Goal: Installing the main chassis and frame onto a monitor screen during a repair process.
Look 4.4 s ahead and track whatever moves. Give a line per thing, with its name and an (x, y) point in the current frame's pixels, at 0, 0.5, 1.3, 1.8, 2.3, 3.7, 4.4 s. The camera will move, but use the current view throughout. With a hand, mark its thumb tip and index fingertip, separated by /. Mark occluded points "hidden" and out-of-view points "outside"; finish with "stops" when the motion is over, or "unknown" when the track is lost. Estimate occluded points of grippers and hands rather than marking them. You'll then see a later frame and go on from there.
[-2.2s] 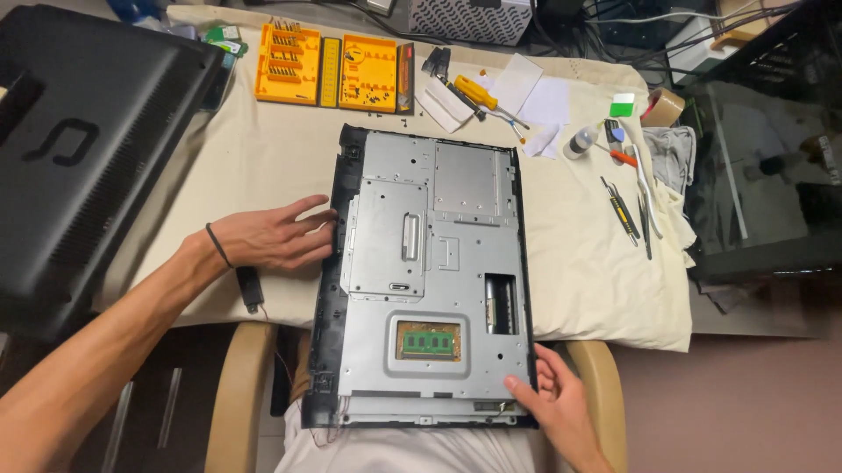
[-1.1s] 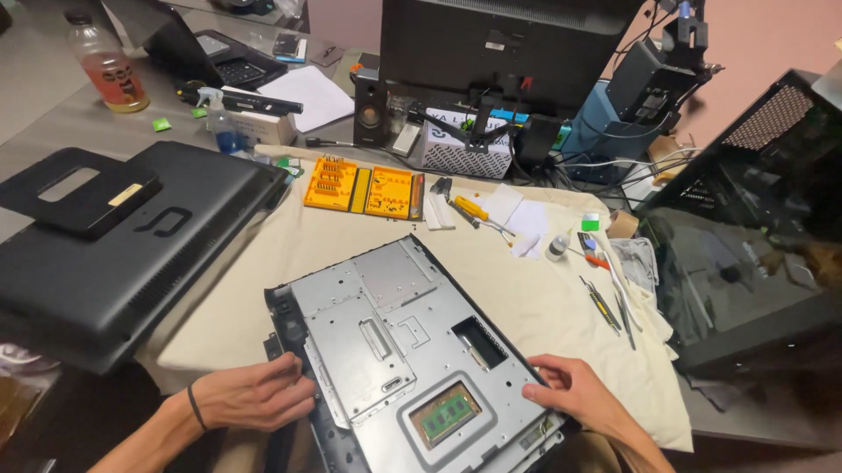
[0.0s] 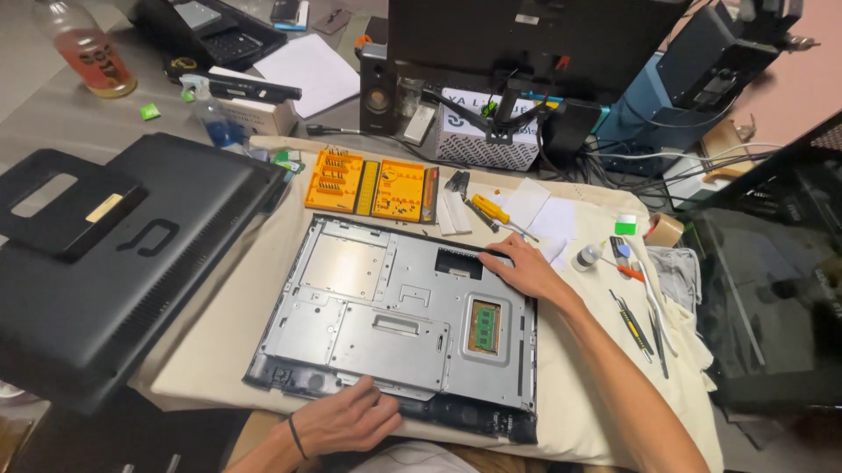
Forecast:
small black wired speaker with white label: hidden hidden hidden outside outside (451, 423) (442, 421)
left hand: (384, 408)/(377, 419) (384, 405)/(377, 418) (385, 417)/(376, 421) (383, 416)/(378, 426) outside (404, 420)/(396, 401) (415, 429)/(414, 406)
right hand: (482, 256)/(483, 252) (525, 256)/(524, 228) (493, 446)/(476, 454) outside outside (444, 463)/(451, 448) (483, 426)/(483, 425)

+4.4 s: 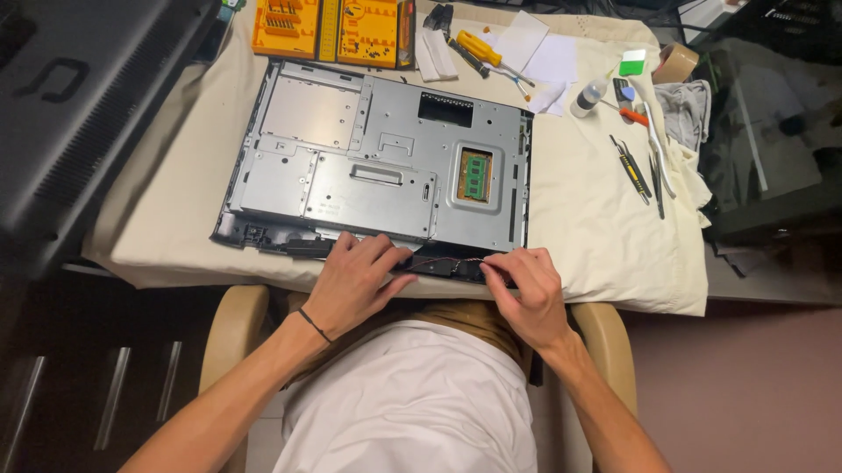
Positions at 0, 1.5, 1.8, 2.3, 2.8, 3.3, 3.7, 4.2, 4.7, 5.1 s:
small black wired speaker with white label: (441, 265) (442, 258) (453, 254) (442, 265) (453, 268) (458, 269) (456, 269) (455, 266) stops
left hand: (412, 277)/(409, 256) (374, 252)/(382, 243) (367, 240)/(378, 230) (413, 269)/(416, 250) (427, 272)/(433, 255) (429, 271)/(444, 256) (433, 261)/(441, 256) (430, 261)/(442, 249) (426, 274)/(422, 269) (432, 272)/(432, 256)
right hand: (484, 266)/(484, 263) (457, 269)/(467, 260) (468, 265)/(483, 256) (455, 276)/(483, 254) (487, 276)/(490, 250) (485, 281)/(479, 265) (471, 290)/(471, 269) (479, 275)/(479, 266) (483, 270)/(480, 262) (479, 274)/(474, 268)

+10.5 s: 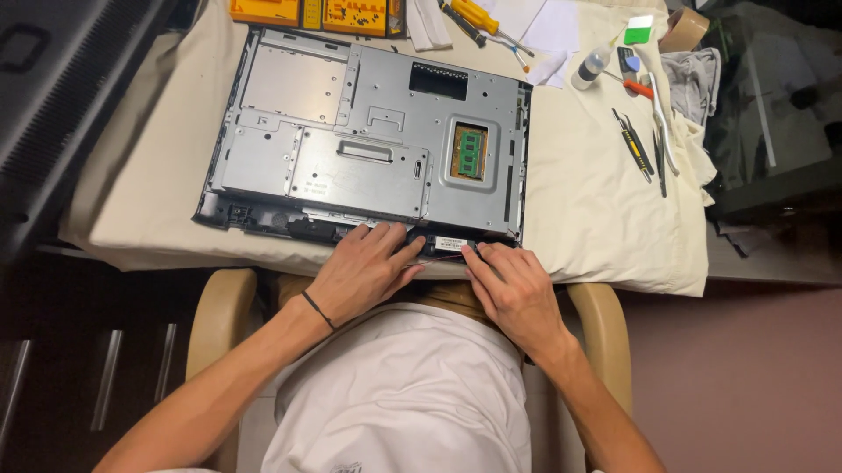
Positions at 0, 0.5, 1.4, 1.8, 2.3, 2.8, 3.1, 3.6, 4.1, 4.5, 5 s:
small black wired speaker: (312, 230) (312, 230) (301, 229) (295, 233) (279, 230) (269, 225) stops
left hand: (422, 266)/(423, 240) (424, 259)/(424, 237) (290, 243)/(285, 220) (278, 245)/(275, 222) (250, 229)/(251, 219) (246, 230)/(244, 214) (264, 237)/(255, 210) (262, 231)/(256, 211) (261, 230)/(255, 213) (265, 233)/(261, 216) (259, 229)/(253, 212)
right hand: (469, 269)/(463, 252) (466, 277)/(461, 252) (373, 263)/(367, 246) (350, 238)/(337, 237) (283, 238)/(281, 224) (293, 231)/(291, 230) (296, 233)/(290, 234) (334, 245)/(319, 241) (463, 291)/(487, 280) (484, 263)/(489, 265) (467, 269)/(467, 269)

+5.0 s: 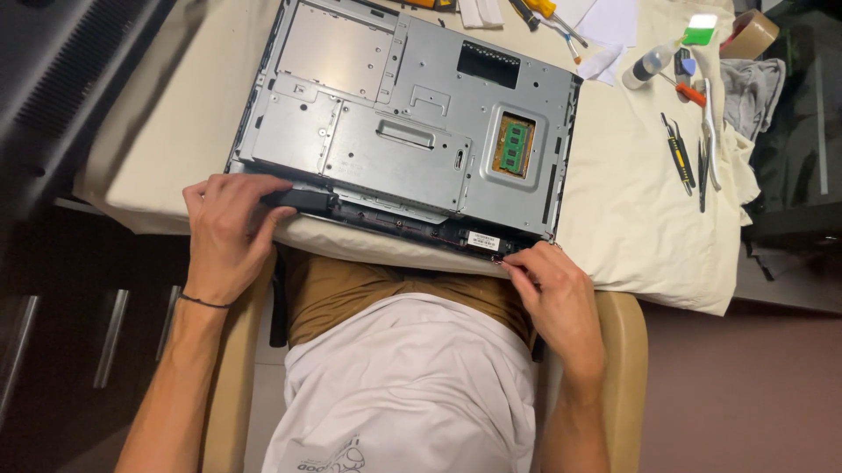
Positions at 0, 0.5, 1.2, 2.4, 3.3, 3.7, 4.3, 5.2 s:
left hand: (293, 204)/(289, 186) (291, 203)/(289, 184) (290, 204)/(293, 185) (303, 211)/(303, 191) (485, 245)/(479, 226) stops
right hand: (505, 267)/(505, 267) (498, 262)/(493, 263) (483, 246)/(479, 234) (494, 252)/(482, 238) (510, 255)/(519, 236) (501, 249)/(507, 236) stops

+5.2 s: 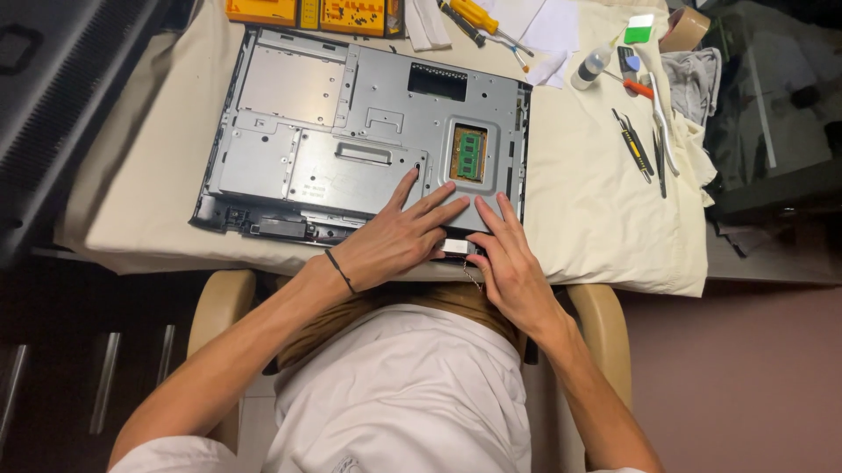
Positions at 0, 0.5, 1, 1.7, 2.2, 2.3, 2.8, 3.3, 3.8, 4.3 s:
small black wired speaker with white label: (455, 247) (453, 247) (450, 246) (451, 246) (456, 245) (461, 247) (491, 241) (471, 247) (458, 246) (457, 248)
left hand: (444, 252)/(437, 238) (436, 258)/(433, 239) (433, 246)/(428, 236) (431, 244)/(430, 233) (441, 236)/(448, 225) (448, 240)/(459, 228) (452, 263)/(464, 237) (424, 245)/(430, 235) (418, 247)/(424, 235) (419, 241)/(424, 234)
right hand: (466, 254)/(466, 240) (467, 254)/(469, 240) (466, 254)/(467, 241) (466, 254)/(466, 241) (461, 259)/(469, 241) (461, 262)/(475, 244) (493, 245)/(496, 216) (477, 258)/(475, 235) (466, 256)/(470, 237) (462, 257)/(464, 239)

